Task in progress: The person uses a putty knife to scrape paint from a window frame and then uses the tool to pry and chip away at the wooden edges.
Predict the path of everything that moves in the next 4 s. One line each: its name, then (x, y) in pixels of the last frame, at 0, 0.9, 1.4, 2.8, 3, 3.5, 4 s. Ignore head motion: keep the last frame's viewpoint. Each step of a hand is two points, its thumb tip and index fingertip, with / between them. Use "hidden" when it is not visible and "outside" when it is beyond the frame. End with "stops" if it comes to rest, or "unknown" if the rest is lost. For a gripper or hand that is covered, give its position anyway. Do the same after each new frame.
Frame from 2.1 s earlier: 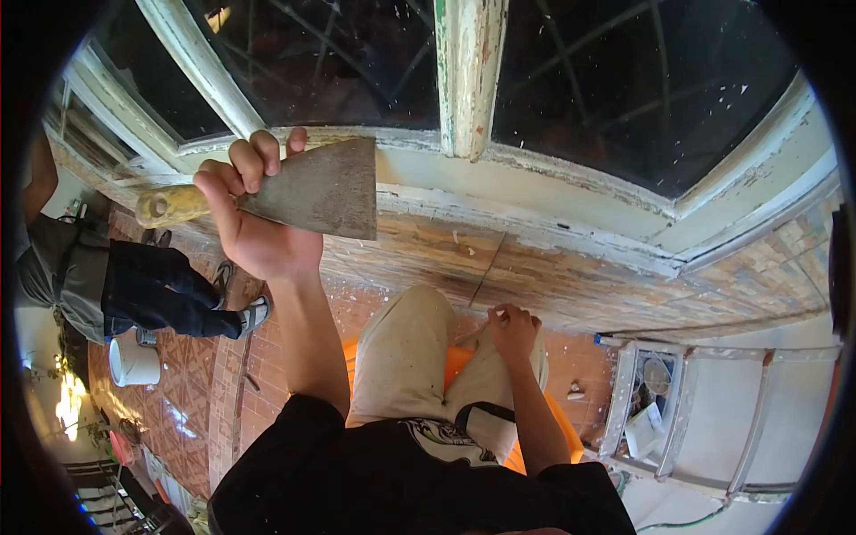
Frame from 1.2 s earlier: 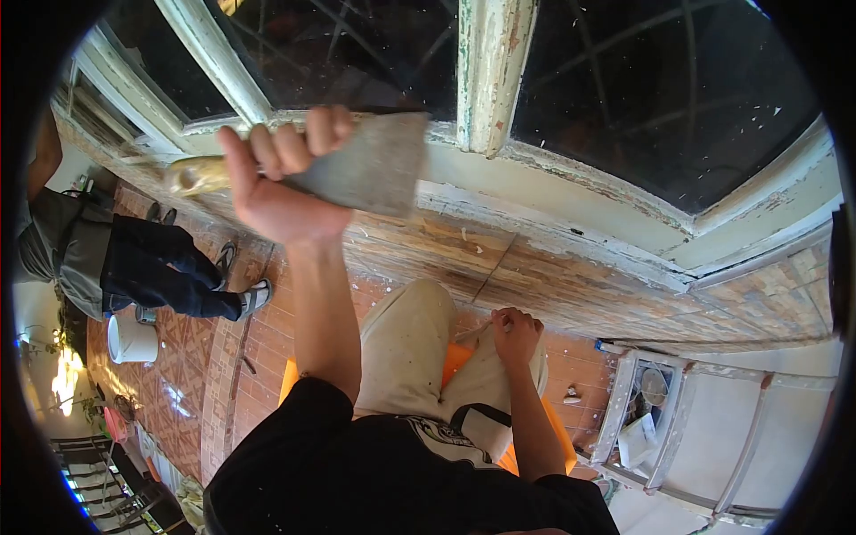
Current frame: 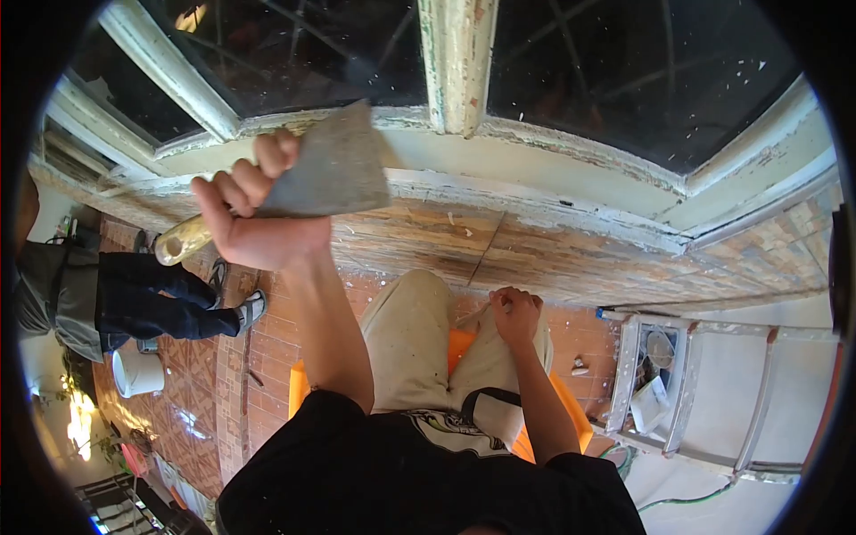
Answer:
putty knife with yellow handle: (288, 187) (344, 196) (273, 197) (296, 149) (245, 160) (264, 155) (234, 204)
left hand: (194, 185)/(239, 216) (241, 196)/(298, 224) (185, 165)/(226, 214) (226, 93)/(238, 150) (187, 108)/(195, 164) (205, 97)/(205, 152) (144, 165)/(168, 223)

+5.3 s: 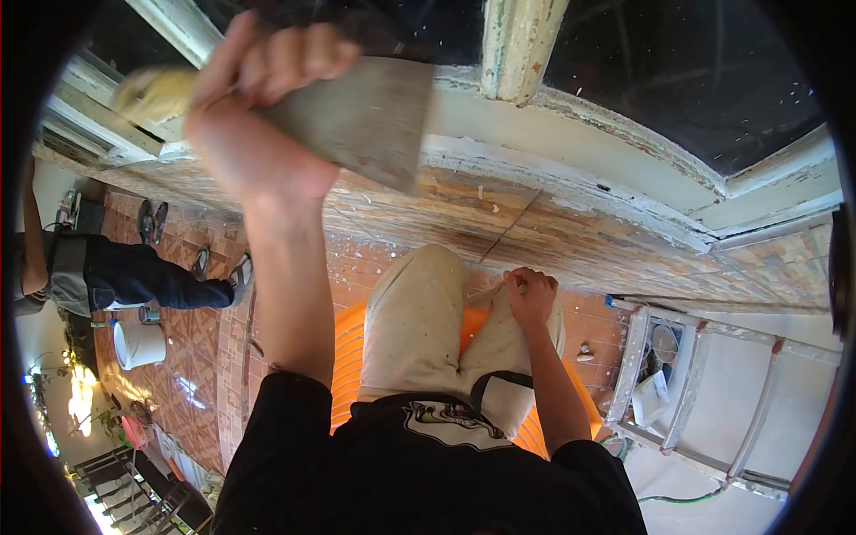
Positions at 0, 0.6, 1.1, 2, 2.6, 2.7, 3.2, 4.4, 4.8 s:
putty knife with yellow handle: (288, 110) (217, 140) (316, 87) (282, 108) (279, 106) (281, 112) (305, 101) (236, 141) (235, 117)
left hand: (246, 26)/(240, 100) (149, 79)/(160, 146) outside/(278, 73) (249, 24)/(235, 102) (240, 25)/(239, 98) (242, 28)/(241, 107) (259, 16)/(257, 91) (166, 86)/(179, 152) (188, 51)/(190, 121)

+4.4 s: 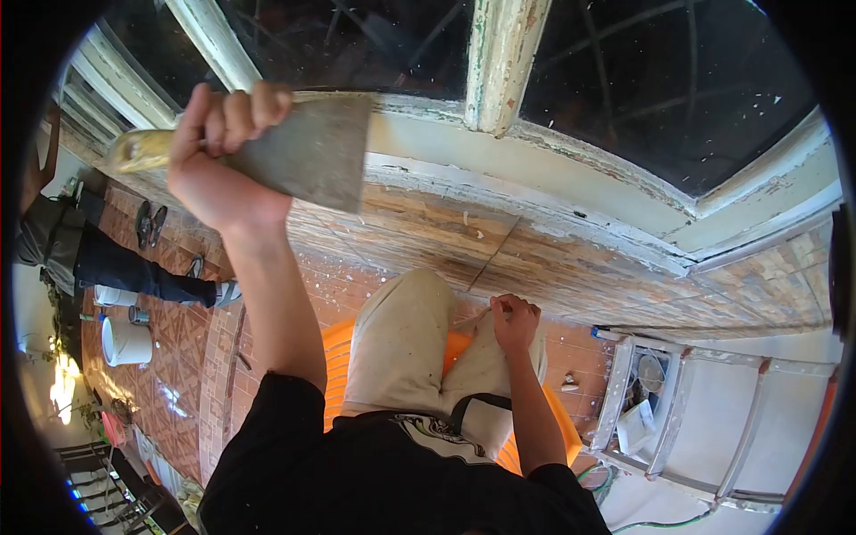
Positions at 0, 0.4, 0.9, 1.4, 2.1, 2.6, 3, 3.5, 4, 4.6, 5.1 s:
putty knife with yellow handle: (254, 150) (255, 129) (267, 131) (341, 90) (325, 128) (297, 127) (283, 127) (316, 130) (301, 141) (328, 128) (307, 132)
left hand: (200, 91)/(204, 152) (221, 64)/(216, 127) (238, 63)/(235, 126) (330, 1)/(306, 67) (306, 54)/(300, 124) (272, 60)/(270, 125) (251, 62)/(251, 126) (290, 61)/(285, 125) (271, 81)/(267, 140) (306, 61)/(296, 124) (295, 60)/(284, 129)

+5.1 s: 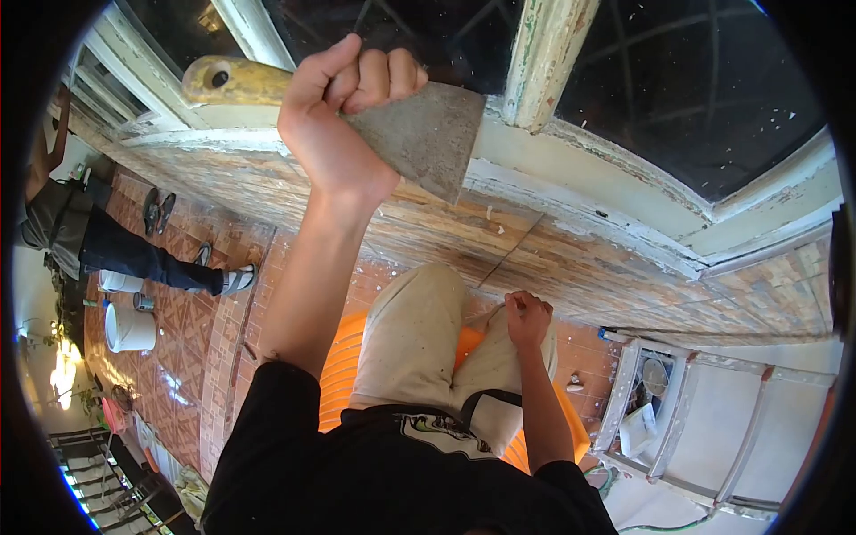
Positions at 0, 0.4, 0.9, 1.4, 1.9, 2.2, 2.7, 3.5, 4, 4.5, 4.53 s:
putty knife with yellow handle: (350, 112) (339, 107) (363, 109) (367, 108) (376, 117) (375, 128) (390, 89) (344, 107) (375, 110) (373, 104) (360, 103)
left hand: (344, 38)/(325, 108) (326, 32)/(307, 97) (357, 38)/(334, 101) (366, 27)/(343, 95) (368, 47)/(341, 110) (365, 62)/(349, 121) (397, 11)/(359, 75) (337, 31)/(316, 94) (356, 42)/(332, 99) (354, 30)/(329, 87) (333, 33)/(311, 89)

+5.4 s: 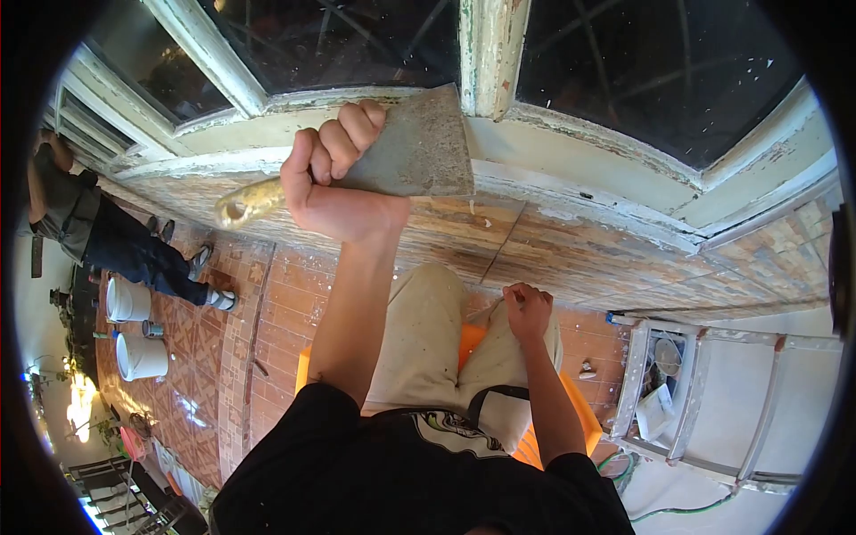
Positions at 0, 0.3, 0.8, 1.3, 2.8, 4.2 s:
putty knife with yellow handle: (358, 169) (372, 197) (474, 343) (475, 346) (338, 152) (392, 118)
left hand: (292, 137)/(319, 178) (309, 164)/(347, 204) (485, 355)/(492, 346) (480, 364)/(493, 347) (402, 309)/(398, 292) (327, 455)/(352, 457)
right hand: (506, 290)/(511, 294) (504, 289)/(509, 294) (507, 335)/(495, 331) (463, 351)/(478, 331) (246, 226)/(405, 219) (324, 145)/(453, 158)

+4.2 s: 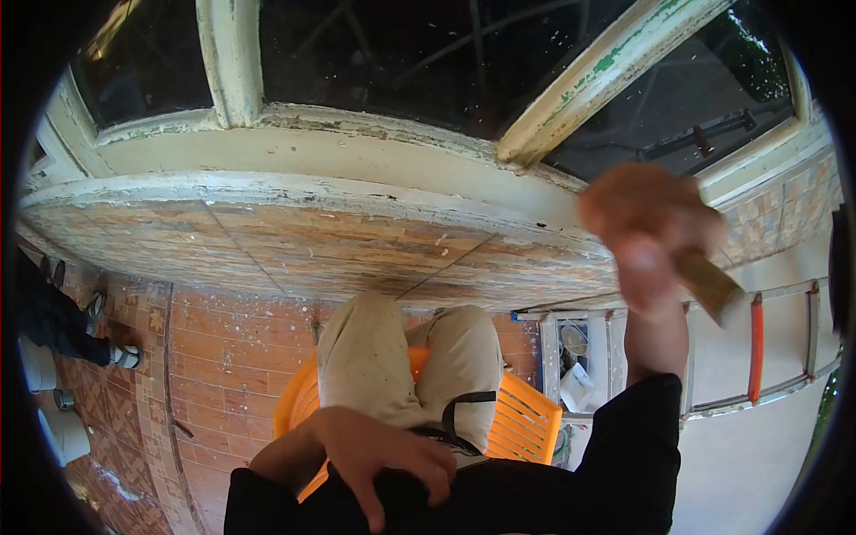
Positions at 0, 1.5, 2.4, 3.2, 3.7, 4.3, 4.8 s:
putty knife with yellow handle: (649, 238) (626, 243) (615, 267) (616, 244) (606, 237) (570, 233) (581, 220)
left hand: (416, 509)/(440, 498) outside (374, 533)/outside (415, 508)/(442, 506) (410, 363)/(406, 354) (358, 331)/(359, 340) (320, 307)/(330, 328)
right hand: (631, 250)/(645, 256) (623, 300)/(640, 285) (611, 360)/(631, 332) (676, 268)/(657, 291) (639, 245)/(626, 272) (631, 284)/(609, 300) (676, 310)/(629, 296)

